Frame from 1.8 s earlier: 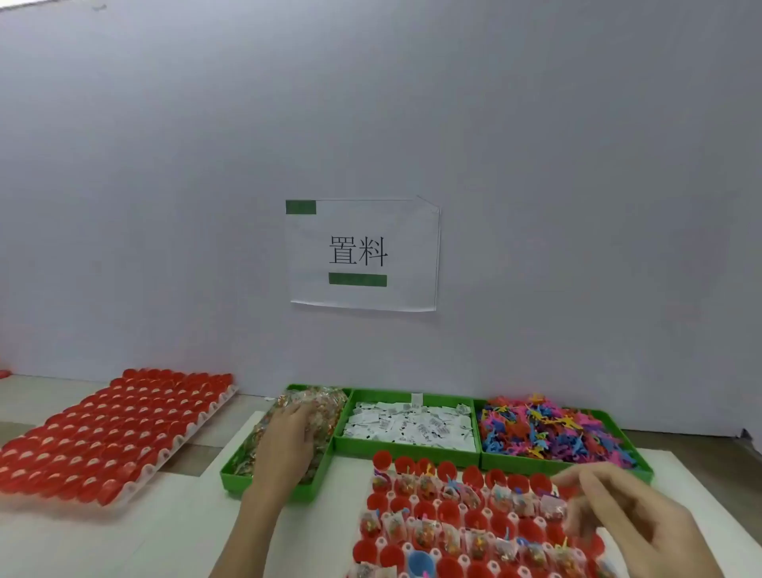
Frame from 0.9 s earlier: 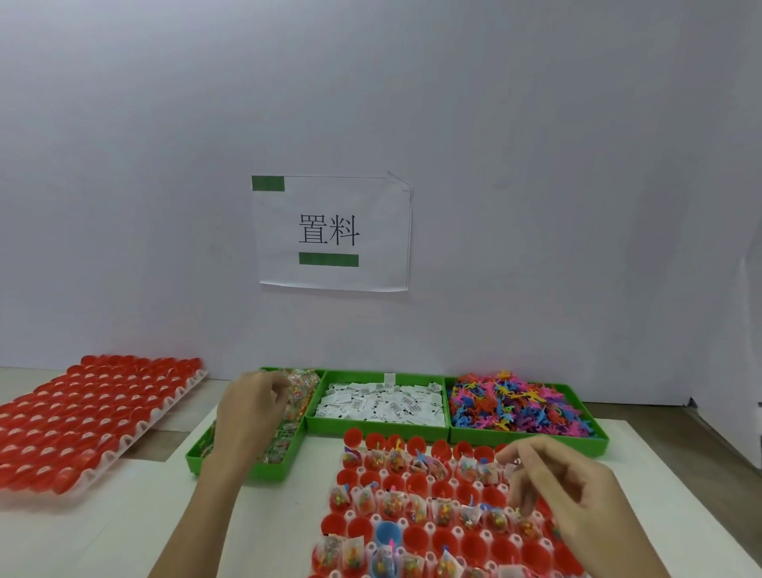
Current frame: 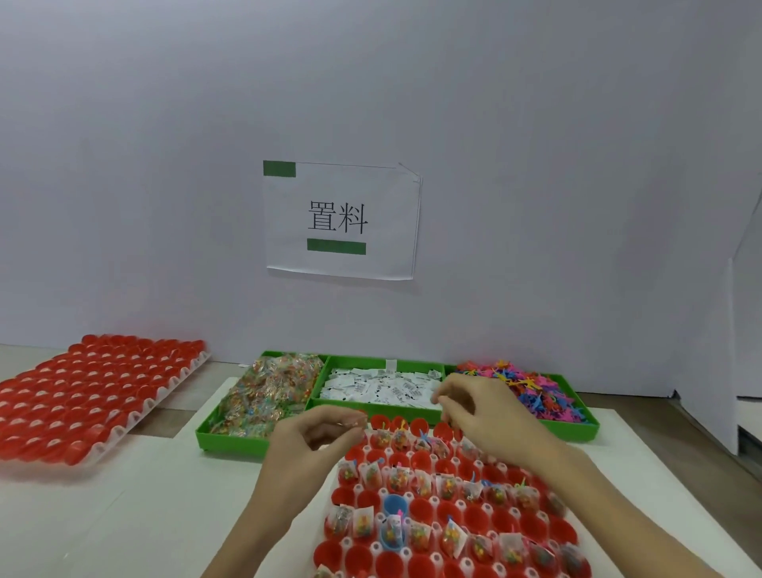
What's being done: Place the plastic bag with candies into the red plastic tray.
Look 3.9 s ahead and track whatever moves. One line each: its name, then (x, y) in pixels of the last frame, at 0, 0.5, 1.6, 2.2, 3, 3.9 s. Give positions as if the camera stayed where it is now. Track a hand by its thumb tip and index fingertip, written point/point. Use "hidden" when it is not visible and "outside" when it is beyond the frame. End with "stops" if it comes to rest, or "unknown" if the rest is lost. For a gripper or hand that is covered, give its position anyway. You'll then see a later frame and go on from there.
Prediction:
small clear candy bag: (361, 425) (358, 419) (383, 424) (424, 453) (429, 452) (408, 447)
small white paper packet: hidden hidden (421, 406) (435, 455) (433, 450) (411, 450)
left hand: (363, 433)/(363, 412) (359, 431)/(361, 415) (379, 432)/(373, 420) (418, 464)/(412, 462) (427, 473)/(429, 454) (406, 456)/(405, 443)
right hand: (439, 400)/(428, 403) (390, 397)/(406, 402) (420, 395)/(418, 391) (443, 456)/(439, 440) (438, 455)/(434, 445) (493, 391)/(497, 385)

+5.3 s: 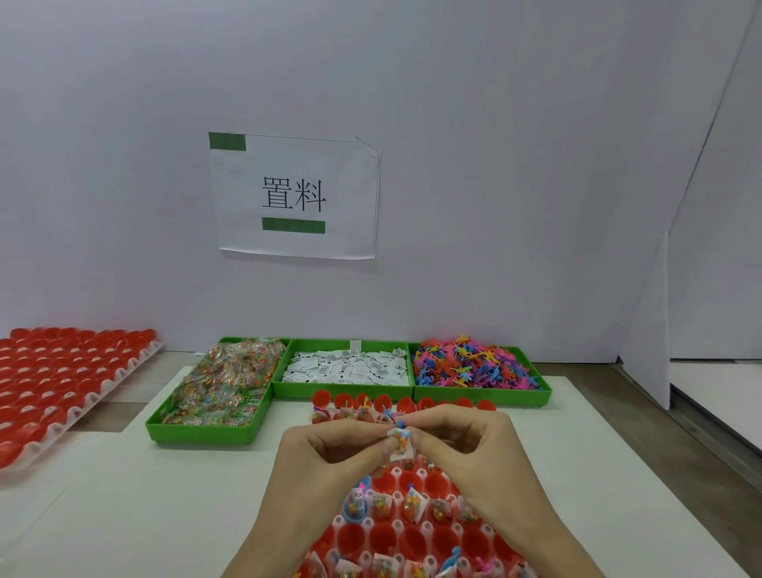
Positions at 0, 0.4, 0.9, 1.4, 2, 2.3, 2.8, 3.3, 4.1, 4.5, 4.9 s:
small clear candy bag: (401, 445) (399, 440) (398, 443) (465, 520) outside outside outside outside outside stops
small white paper packet: (401, 449) (399, 445) (399, 449) (468, 527) outside outside hidden hidden hidden hidden hidden
small blue plastic toy: (399, 423) (399, 423) (401, 434) (464, 505) outside outside outside outside outside outside outside
left hand: (395, 448)/(396, 429) (394, 446)/(393, 427) (402, 454)/(396, 435) (466, 528)/(455, 518) outside outside outside outside outside outside outside
right hand: (407, 433)/(398, 419) (412, 435)/(402, 419) (403, 447)/(402, 435) (473, 526)/(468, 509) outside outside outside outside outside outside outside

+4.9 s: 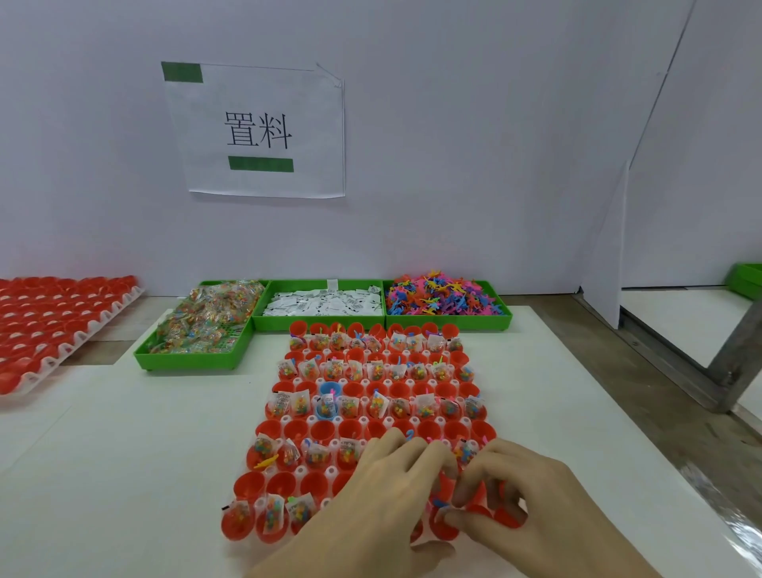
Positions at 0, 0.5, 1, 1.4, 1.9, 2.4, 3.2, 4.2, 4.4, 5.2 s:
small clear candy bag: hidden hidden hidden hidden (259, 323) (273, 334) (276, 338) (367, 347) (361, 350) (360, 363)
small white paper packet: hidden hidden hidden hidden hidden hidden (353, 294) (372, 345) (364, 347) (359, 357)
left hand: (473, 533)/(463, 463) (290, 309)/(282, 319) (198, 343)/(211, 345) (213, 337)/(225, 338) (253, 327)/(251, 314) (278, 346)/(274, 322) (281, 350)/(278, 324) (366, 353)/(362, 341) (360, 354)/(354, 333) (357, 362)/(355, 352)
right hand: (447, 525)/(464, 516) (426, 322)/(418, 329) (432, 320)/(421, 329) (440, 322)/(429, 335) (425, 333)/(417, 334) (351, 296)/(354, 298) (352, 291)/(354, 295) (377, 340)/(373, 341) (371, 342)/(363, 340) (365, 362)/(365, 353)

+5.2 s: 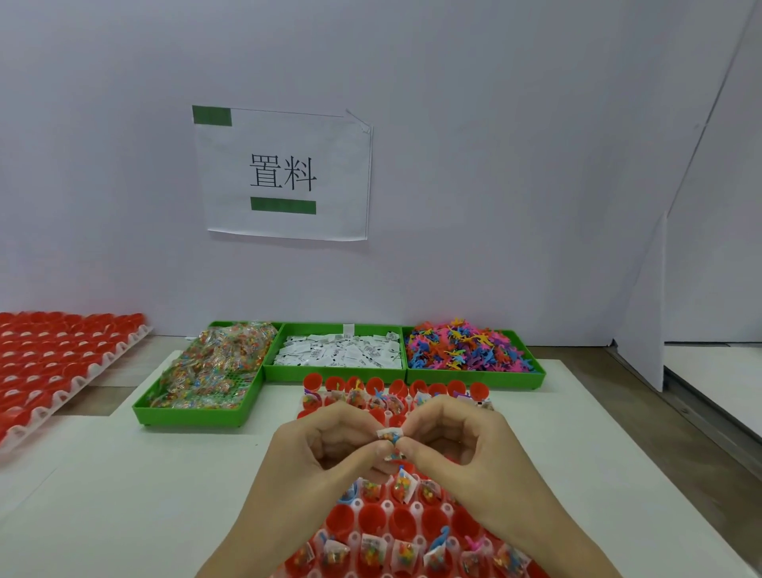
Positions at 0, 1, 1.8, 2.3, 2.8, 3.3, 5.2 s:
small clear candy bag: (392, 447) (350, 414) (347, 416) (346, 415) (344, 416) (423, 444) outside
small white paper packet: (391, 439) (356, 413) (351, 413) (350, 412) (348, 413) (427, 442) outside
small red plastic toy: hidden hidden hidden (456, 338) (456, 308) (434, 431) hidden
left hand: (388, 446)/(387, 433) (348, 426)/(346, 415) (345, 423)/(340, 417) (344, 424)/(340, 417) (343, 422)/(338, 415) (416, 450)/(413, 436) outside
right hand: (397, 444)/(398, 434) (442, 348)/(441, 343) (451, 346)/(449, 346) (452, 339)/(459, 335) (455, 313)/(456, 308) (440, 452)/(437, 425) outside

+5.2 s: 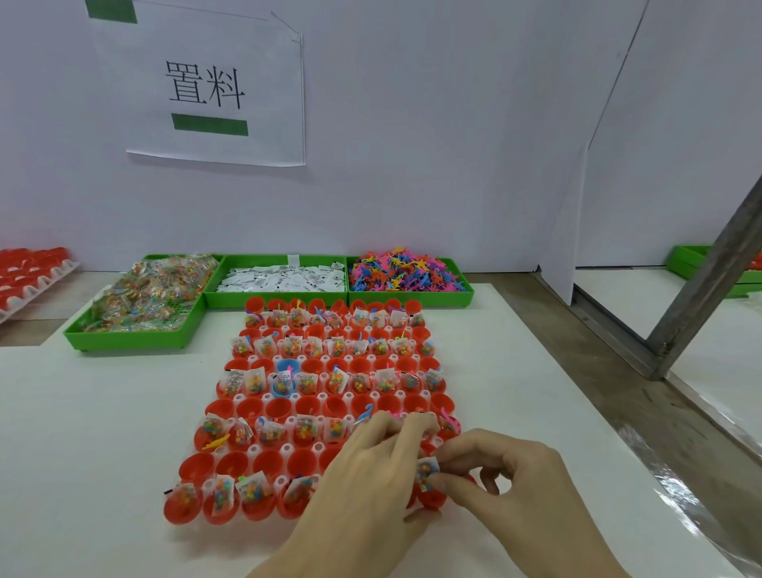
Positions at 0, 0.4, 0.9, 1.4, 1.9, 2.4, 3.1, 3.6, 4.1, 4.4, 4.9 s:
small clear candy bag: (426, 473) (430, 483) (433, 485) (431, 482) (431, 490) (432, 487) stops
left hand: (441, 535)/(437, 442) (436, 567)/(440, 462) (422, 549)/(428, 462) (434, 542)/(421, 488) (432, 546)/(426, 452) outside/(430, 486) (471, 521)/(441, 437) (181, 292)/(181, 294) (166, 321)/(179, 322) (169, 315)/(164, 314) (156, 283)/(158, 275)
right hand: (431, 483)/(428, 460) (433, 499)/(429, 481) (439, 488)/(437, 476) (438, 483)/(437, 464) (437, 482)/(427, 473) (443, 480)/(440, 474) (443, 421)/(446, 430) (399, 305)/(387, 317) (403, 309)/(390, 321) (407, 310)/(396, 322) (405, 264)/(390, 263)

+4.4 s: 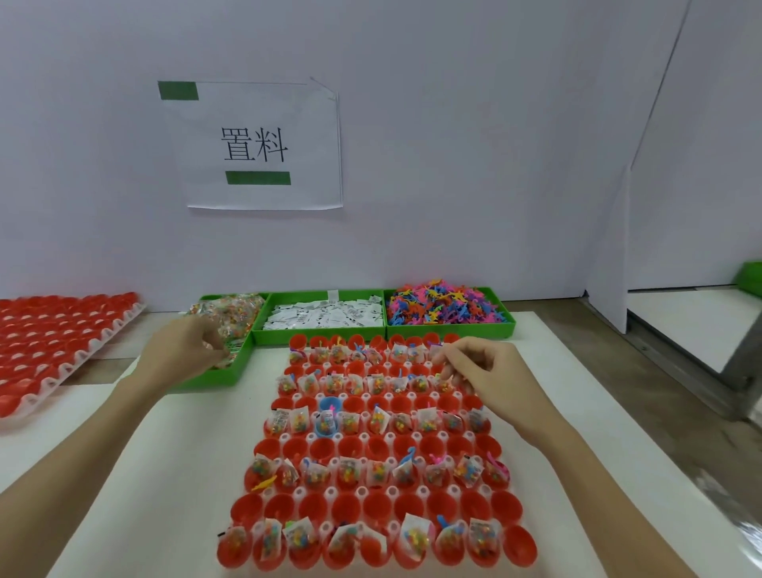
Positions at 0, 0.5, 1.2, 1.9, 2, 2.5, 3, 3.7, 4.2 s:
small clear candy bag: hidden (213, 325) (216, 339) (199, 334) (199, 329) (316, 326) (435, 373) (405, 340) (296, 292)
small blue plastic toy: hidden hidden hidden (443, 291) (445, 295) (441, 334) (439, 358) (399, 328) (286, 287)
left hand: (221, 354)/(217, 354) (211, 325)/(212, 318) (218, 341)/(209, 336) (197, 343)/(195, 336) (192, 337)/(192, 331) (318, 337)/(313, 325) (432, 377)/(431, 361) (400, 343)/(398, 326) (295, 291)/(291, 279)
right hand: (446, 348)/(435, 361) (442, 298)/(427, 297) (430, 308)/(431, 309) (445, 292)/(446, 291) (449, 300)/(448, 299) (447, 344)/(444, 334) (445, 373)/(442, 361) (422, 333)/(404, 327) (379, 305)/(365, 302)

